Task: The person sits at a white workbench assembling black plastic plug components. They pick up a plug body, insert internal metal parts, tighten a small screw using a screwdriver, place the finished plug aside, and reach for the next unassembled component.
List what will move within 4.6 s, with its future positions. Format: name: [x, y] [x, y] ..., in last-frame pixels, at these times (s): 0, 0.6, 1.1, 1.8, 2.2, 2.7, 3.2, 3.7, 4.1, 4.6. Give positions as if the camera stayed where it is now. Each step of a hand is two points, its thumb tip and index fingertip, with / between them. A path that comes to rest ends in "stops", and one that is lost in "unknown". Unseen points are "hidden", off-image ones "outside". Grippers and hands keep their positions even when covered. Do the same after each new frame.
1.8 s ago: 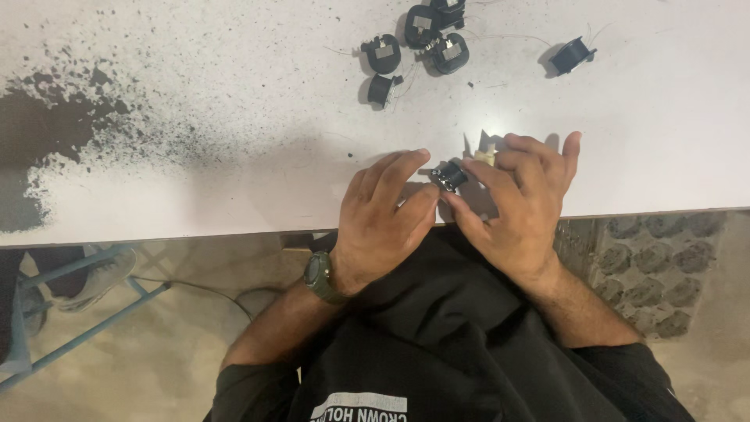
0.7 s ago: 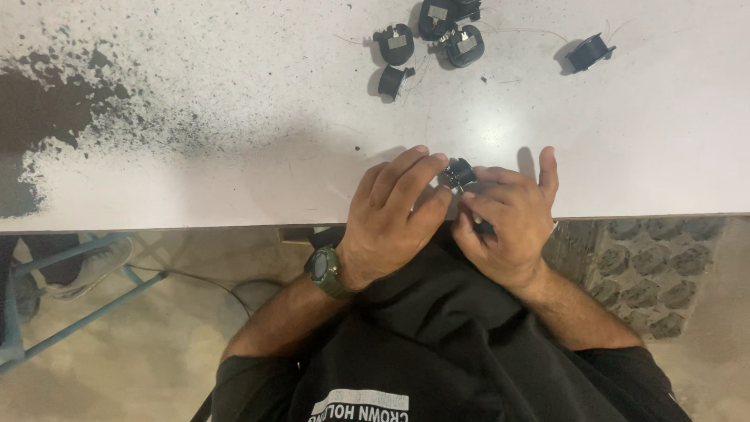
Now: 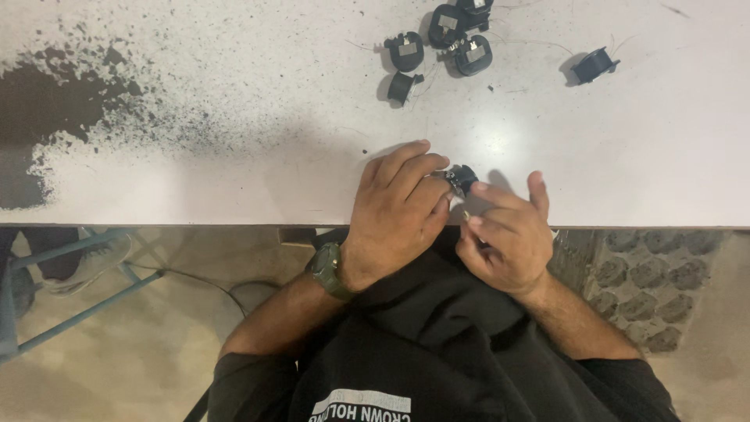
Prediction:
small knife with pale taped handle: [470, 220] [499, 276] [723, 230] [668, 200] [637, 208] [576, 286] [569, 285] outside [718, 237] [599, 223]
black plastic plug component: [461, 179] [477, 209] [541, 194] [544, 208] [528, 215] [515, 223] [510, 227] outside stops
black plastic plug component: [593, 66] [593, 66] [593, 66] [593, 66] [593, 66] [593, 66] [593, 66] [721, 136] [581, 240] [554, 238]
left hand: [446, 197]/[443, 188] [465, 251]/[473, 239] [595, 256]/[596, 238] [639, 247]/[670, 236] [595, 246]/[602, 239] [543, 262]/[539, 260] [551, 269]/[547, 265] outside [605, 276]/[623, 247] [542, 273]/[597, 247]
right hand: [464, 218]/[472, 219] [489, 266]/[493, 270] [671, 254]/[695, 241] [619, 244]/[652, 213] [598, 254]/[625, 220] [555, 276]/[576, 275] [550, 276]/[568, 277] outside [670, 286]/[692, 255] [558, 267]/[589, 240]

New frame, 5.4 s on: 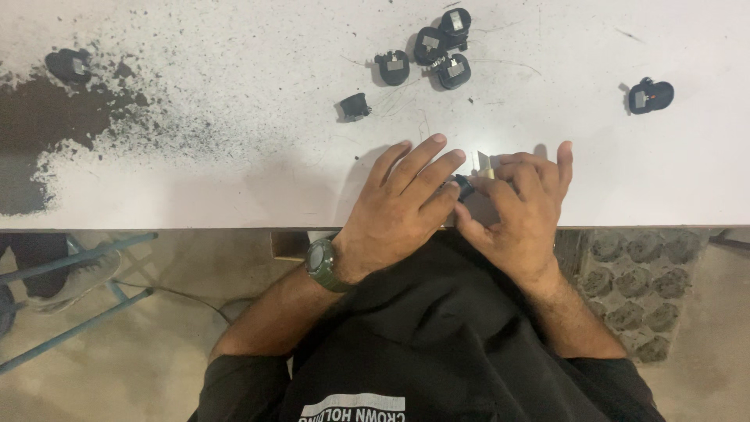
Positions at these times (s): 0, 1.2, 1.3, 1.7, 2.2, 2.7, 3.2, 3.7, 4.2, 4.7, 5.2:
small knife with pale taped handle: [486, 172] [466, 225] [466, 225] [461, 225] [460, 223] [459, 223] [446, 215] [459, 193] [473, 168] [471, 171] [465, 178]
black plastic plug component: [462, 186] [453, 188] [453, 188] [442, 188] [444, 185] [445, 189] [448, 185] [439, 184] [437, 184] [435, 188] [436, 194]
left hand: [451, 203]/[452, 190] [430, 204]/[428, 194] [429, 205]/[427, 195] [423, 206]/[416, 198] [426, 206]/[427, 195] [430, 197]/[427, 189] [418, 202]/[420, 191] [410, 206]/[417, 195] [420, 193]/[413, 170] [420, 196]/[423, 190] [422, 199]/[423, 192]
right hand: [459, 206]/[472, 182] [455, 215]/[465, 211] [454, 218]/[468, 214] [450, 215]/[460, 212] [447, 214]/[453, 207] [448, 213]/[452, 207] [445, 213]/[444, 213] [442, 204]/[435, 206] [444, 211]/[454, 179] [443, 204]/[458, 179] [439, 211]/[453, 185]

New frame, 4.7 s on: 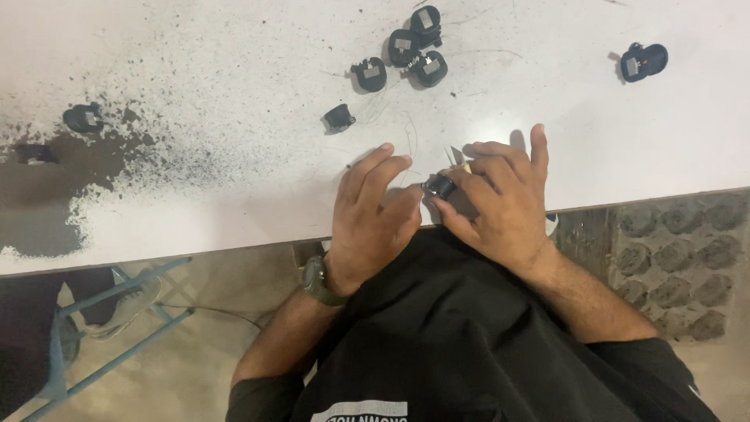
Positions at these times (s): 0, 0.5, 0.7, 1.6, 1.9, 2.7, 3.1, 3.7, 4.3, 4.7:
small knife with pale taped handle: [464, 166] [460, 175] [467, 171] [493, 192] [464, 227] [458, 222] [496, 164] [473, 174] [481, 173] [476, 232]
black plastic plug component: [439, 185] [439, 193] [442, 190] [450, 188] [448, 190] [447, 184] [506, 125] stops
black plastic plug component: [339, 117] [339, 117] [339, 117] [339, 117] [339, 117] [339, 117] [339, 118] [451, 193] [443, 190] [441, 189]
left hand: [415, 198]/[415, 193] [416, 201]/[414, 195] [414, 201]/[415, 200] [424, 201]/[414, 196] [425, 211]/[412, 204] [419, 214]/[410, 207] [337, 142]/[328, 105] [433, 213]/[446, 182] [424, 211]/[421, 203] [424, 210]/[418, 199]
right hand: [441, 203]/[452, 177] [437, 210]/[447, 184] [441, 207]/[454, 180] [467, 207]/[471, 198] [449, 218]/[455, 213] [452, 213]/[450, 207] [503, 189]/[491, 183] [454, 207]/[463, 185] [456, 209]/[471, 190] [470, 225]/[487, 219]

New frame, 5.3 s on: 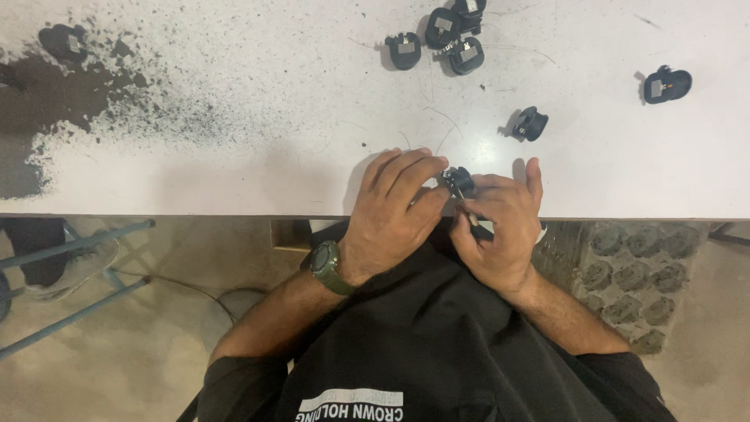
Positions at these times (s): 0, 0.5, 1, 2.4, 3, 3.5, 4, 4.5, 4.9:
small knife with pale taped handle: [472, 218] [477, 215] [465, 208] [492, 163] [491, 166] [511, 164] [483, 224] [483, 219] [484, 218]
left hand: [441, 202]/[442, 193] [449, 193]/[448, 185] [439, 196]/[441, 187] [455, 200]/[459, 190] [459, 199]/[461, 190] [454, 193]/[447, 186] [453, 195]/[447, 187] [451, 194]/[443, 187] [453, 199]/[451, 187]
right hand: [462, 209]/[469, 204] [467, 207]/[475, 203] [462, 208]/[468, 210] [465, 200]/[481, 174] [466, 203]/[480, 176] [480, 205]/[494, 178] [472, 215]/[479, 207] [474, 210]/[479, 203] [481, 204]/[480, 196]

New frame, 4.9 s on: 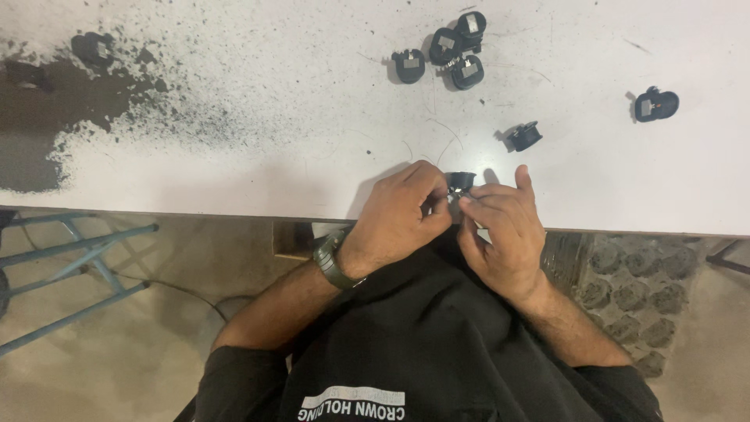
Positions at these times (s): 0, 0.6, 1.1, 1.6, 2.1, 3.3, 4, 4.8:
small knife with pale taped handle: [475, 223] [501, 184] [482, 200] [481, 172] [485, 179] [473, 222] [471, 223] [461, 217]
black plastic plug component: [461, 183] [532, 102] stops
black plastic plug component: [409, 66] [413, 89] [450, 191] [460, 193] [459, 197] [458, 184] [457, 184] [450, 182]
left hand: [445, 203]/[442, 191] [419, 99]/[422, 78] [444, 212]/[456, 180] [452, 211]/[466, 181] [446, 222]/[452, 207] [445, 199]/[445, 187] [447, 193]/[444, 186] [428, 201]/[433, 190]
right hand: [472, 210]/[470, 201] [501, 208]/[490, 196] [461, 224]/[469, 216] [462, 214]/[475, 182] [460, 213]/[474, 188] [463, 213]/[473, 210] [460, 211]/[469, 209] [453, 208]/[458, 208]

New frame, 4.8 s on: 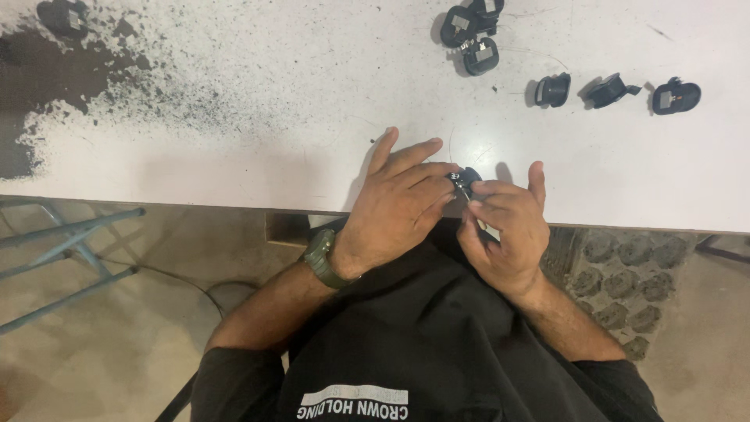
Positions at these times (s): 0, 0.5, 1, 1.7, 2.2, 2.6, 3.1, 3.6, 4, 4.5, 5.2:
small knife with pale taped handle: [478, 219] [487, 216] [492, 169] [496, 173] [496, 176] [496, 174] [489, 233] [491, 221] [587, 174] [578, 186] [507, 184]
black plastic plug component: [465, 181] [462, 187] [460, 187] [464, 190] [468, 195] [469, 193] [473, 194] [481, 191] [646, 53] stops
black plastic plug component: [480, 56] [480, 56] [480, 56] [480, 56] [480, 56] [480, 56] [480, 56] [480, 56] [480, 56] [480, 162] [474, 193]
left hand: [444, 202]/[450, 190] [442, 204]/[441, 189] [444, 199]/[443, 191] [452, 206]/[450, 199] [467, 196]/[466, 188] [453, 206]/[448, 201] [458, 211]/[451, 206] [465, 214]/[464, 207] [497, 96]/[457, 78] [497, 188]/[493, 160] [480, 226]/[483, 212]
right hand: [469, 208]/[476, 210] [486, 219]/[483, 214] [465, 203]/[479, 179] [469, 206]/[485, 185] [471, 212]/[487, 186] [473, 212]/[487, 187] [477, 224]/[488, 220] [489, 213]/[495, 209] [582, 190]/[591, 182] [568, 211]/[565, 196] [478, 214]/[496, 193]

